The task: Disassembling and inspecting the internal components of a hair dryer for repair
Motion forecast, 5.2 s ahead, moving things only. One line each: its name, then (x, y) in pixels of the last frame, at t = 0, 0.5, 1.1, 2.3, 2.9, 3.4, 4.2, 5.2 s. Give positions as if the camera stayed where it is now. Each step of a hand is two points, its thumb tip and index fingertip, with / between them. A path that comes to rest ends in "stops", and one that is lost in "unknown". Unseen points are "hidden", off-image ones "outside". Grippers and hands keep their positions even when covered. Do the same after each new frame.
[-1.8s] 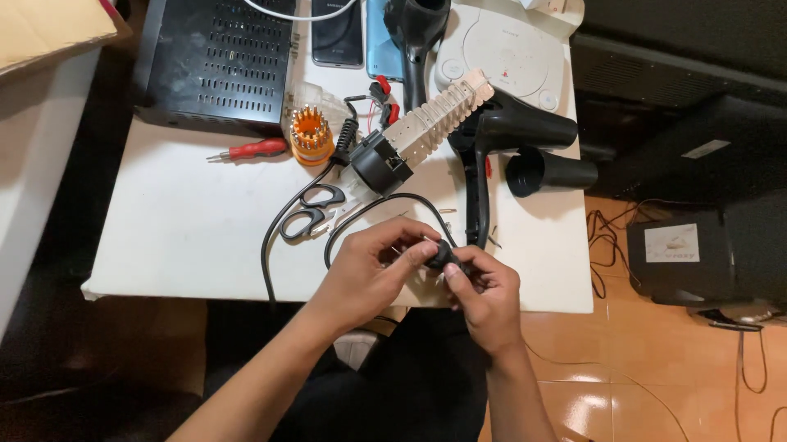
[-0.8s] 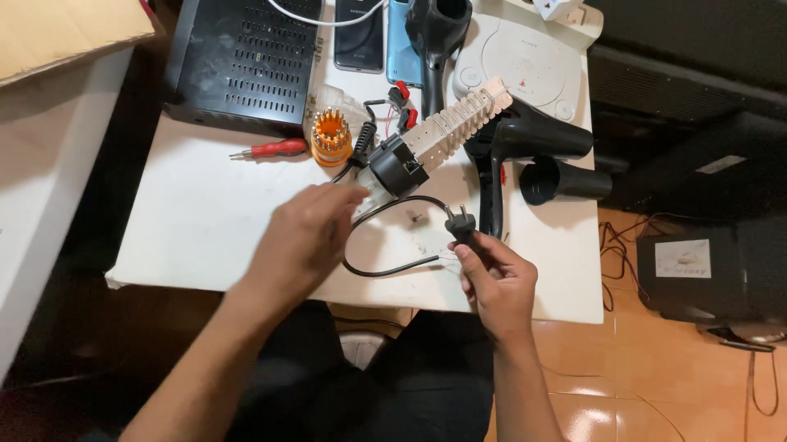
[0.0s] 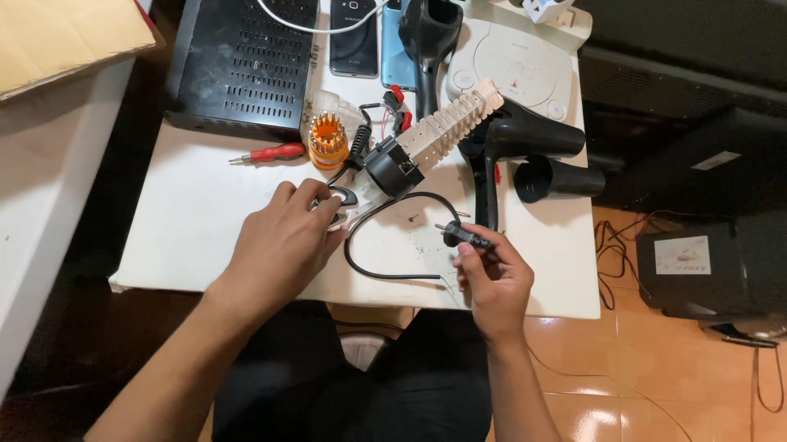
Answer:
black two-pin plug: (460, 236) (449, 232) (447, 231) (434, 234) stops
black-handled scissors: (341, 204) (352, 206) (337, 216) (424, 227) (421, 233) (416, 239) stops
left hand: (336, 238)/(338, 205) (344, 241)/(334, 214) (331, 237)/(330, 229) (421, 231)/(432, 220) (427, 238)/(428, 222) (422, 241)/(424, 228) (414, 244)/(415, 231) (413, 250)/(414, 242)
right hand: (463, 248)/(466, 230) (432, 256)/(438, 236) (429, 254)/(432, 233) (447, 246)/(446, 232) (431, 254)/(430, 234) (427, 260)/(428, 246) (418, 262)/(422, 242) (420, 257)/(420, 253)

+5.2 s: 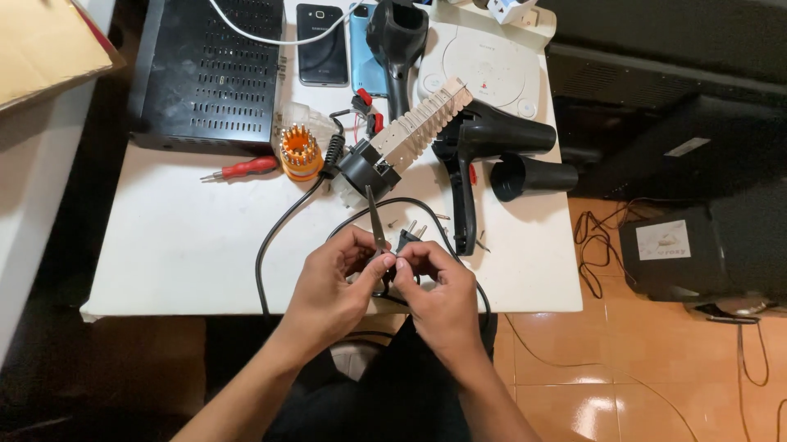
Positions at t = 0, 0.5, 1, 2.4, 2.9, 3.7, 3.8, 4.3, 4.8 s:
black-handled scissors: (381, 248) (378, 243) (381, 243) (376, 242) (379, 244) (381, 239) (382, 239) (381, 239) (388, 228)
left hand: (389, 257)/(390, 248) (388, 245)/(391, 239) (391, 244)/(392, 239) (388, 237)/(388, 249) (384, 238)/(388, 246) (390, 244)/(391, 236) (391, 247)/(391, 239) (389, 245)/(390, 237) (394, 238)/(395, 210)
right hand: (396, 263)/(396, 259) (401, 253)/(395, 248) (401, 257)/(399, 247) (392, 262)/(395, 250) (384, 268)/(392, 247) (403, 254)/(395, 246) (406, 252)/(396, 245) (399, 255)/(394, 239) (403, 246)/(401, 233)

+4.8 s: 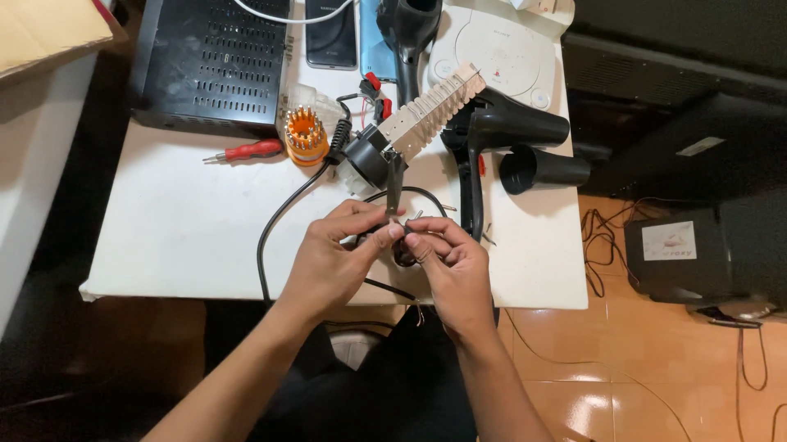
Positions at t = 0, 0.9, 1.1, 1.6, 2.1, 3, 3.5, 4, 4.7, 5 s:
black-handled scissors: (392, 219) (384, 226) (334, 217) (190, 213) stops
black power cord: (370, 199) (370, 199) (370, 199) (363, 204) (365, 200) (353, 198) (394, 184) (391, 185) stops
left hand: (398, 229)/(400, 200) (387, 253)/(395, 206) (337, 245)/(339, 199) (186, 241)/(188, 196) (401, 281)/(422, 246) (407, 230)/(413, 224) (392, 215)/(397, 221) (391, 213)/(397, 219) (393, 220)/(397, 225) (402, 226)/(398, 224)
right hand: (408, 237)/(406, 224) (389, 248)/(394, 232) (414, 249)/(415, 229) (409, 308)/(412, 285) (416, 269)/(416, 256) (420, 234)/(428, 221) (427, 228)/(424, 234) (397, 234)/(395, 226) (404, 223)/(405, 220) (413, 219)/(412, 223)

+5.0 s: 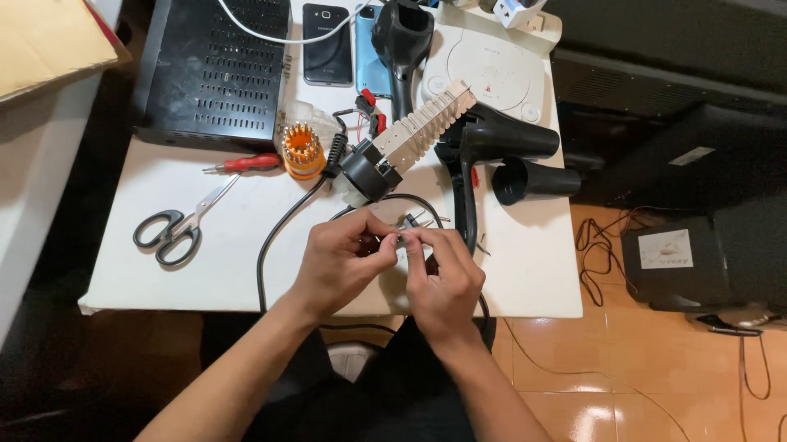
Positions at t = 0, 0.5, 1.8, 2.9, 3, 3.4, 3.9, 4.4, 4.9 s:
black power cord: (382, 198) (382, 199) (375, 200) (369, 202) (367, 202) (364, 205) (337, 204) (379, 200) (379, 200)
left hand: (397, 236)/(393, 234) (382, 230)/(384, 232) (399, 246)/(402, 247) (400, 255)/(405, 258) (403, 258)/(410, 258) (407, 262)/(419, 261) (351, 266)/(362, 271) (344, 244)/(350, 222) (387, 204)/(363, 128)
right hand: (407, 229)/(406, 232) (431, 241)/(433, 223) (438, 238)/(422, 247) (415, 250)/(406, 251) (419, 246)/(413, 249) (436, 247)/(425, 271) (471, 256)/(497, 232) (454, 259)/(477, 240) (471, 253)/(473, 254)

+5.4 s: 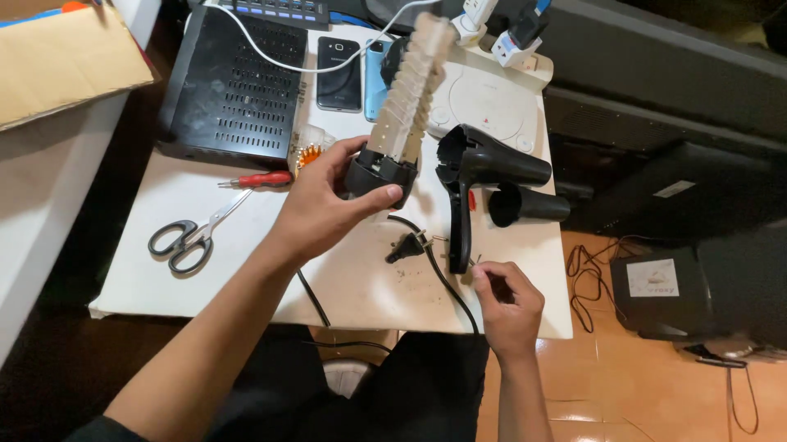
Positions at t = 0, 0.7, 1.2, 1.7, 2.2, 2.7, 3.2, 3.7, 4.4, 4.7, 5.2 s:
hair dryer heating element and motor assembly: (400, 123) (385, 118) (387, 133) (390, 128) (375, 114) (385, 128) (393, 146) (380, 135) (394, 151) (404, 168) (356, 113)
black hair dryer barrel housing with handle: (475, 161) (475, 161) (475, 161) (475, 161) (475, 161) (475, 161) (477, 163) (494, 154) (521, 160) (516, 151) (558, 144)
small round black grille: hidden hidden hidden hidden hidden hidden hidden (520, 149) (541, 125) hidden hidden
left hand: (400, 198)/(378, 140) (326, 171)/(357, 144) (370, 222)/(349, 143) (370, 206)/(338, 138) (345, 193)/(335, 145) (371, 206)/(321, 136) (379, 206)/(323, 149) (358, 194)/(314, 144) (360, 204)/(325, 145) (377, 218)/(336, 148) (302, 159)/(309, 133)
right hand: (476, 267)/(474, 270) (404, 209)/(441, 160) (441, 186)/(456, 163) (440, 201)/(457, 179) (447, 167)/(464, 150) (459, 199)/(475, 196) (441, 219)/(462, 208) (469, 214)/(474, 204) (485, 216)/(482, 203) (484, 219)/(491, 195) (529, 221)/(539, 195)

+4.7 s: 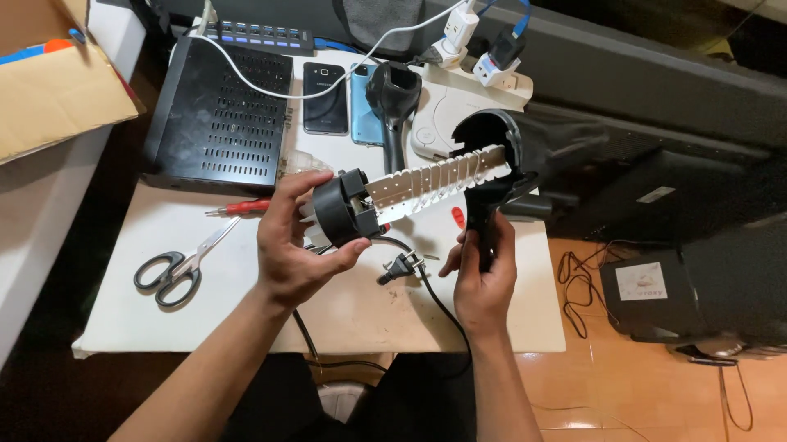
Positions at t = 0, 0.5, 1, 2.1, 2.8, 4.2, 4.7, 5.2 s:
hair dryer heating element and motor assembly: (393, 194) (344, 143) (339, 146) (330, 119) (376, 275) (388, 286) stops
black hair dryer barrel housing with handle: (502, 169) (540, 162) (454, 156) (489, 179) (499, 181) (493, 190) (494, 188) (500, 189)
small round black grille: hidden hidden hidden (373, 205) (373, 205) hidden (403, 194) (483, 194)
left hand: (368, 244)/(325, 176) (293, 190)/(299, 162) (266, 175)/(301, 172) (271, 172)/(285, 161) (335, 304)/(337, 249) (376, 203)/(374, 195) (389, 185)/(388, 179) (467, 188)/(466, 182)
right hand: (474, 239)/(480, 215) (518, 239)/(527, 213) (448, 237)/(454, 200) (484, 240)/(476, 228) (485, 245)/(483, 230) (462, 255)/(481, 229) (466, 253)/(481, 229) (482, 261)/(476, 259)

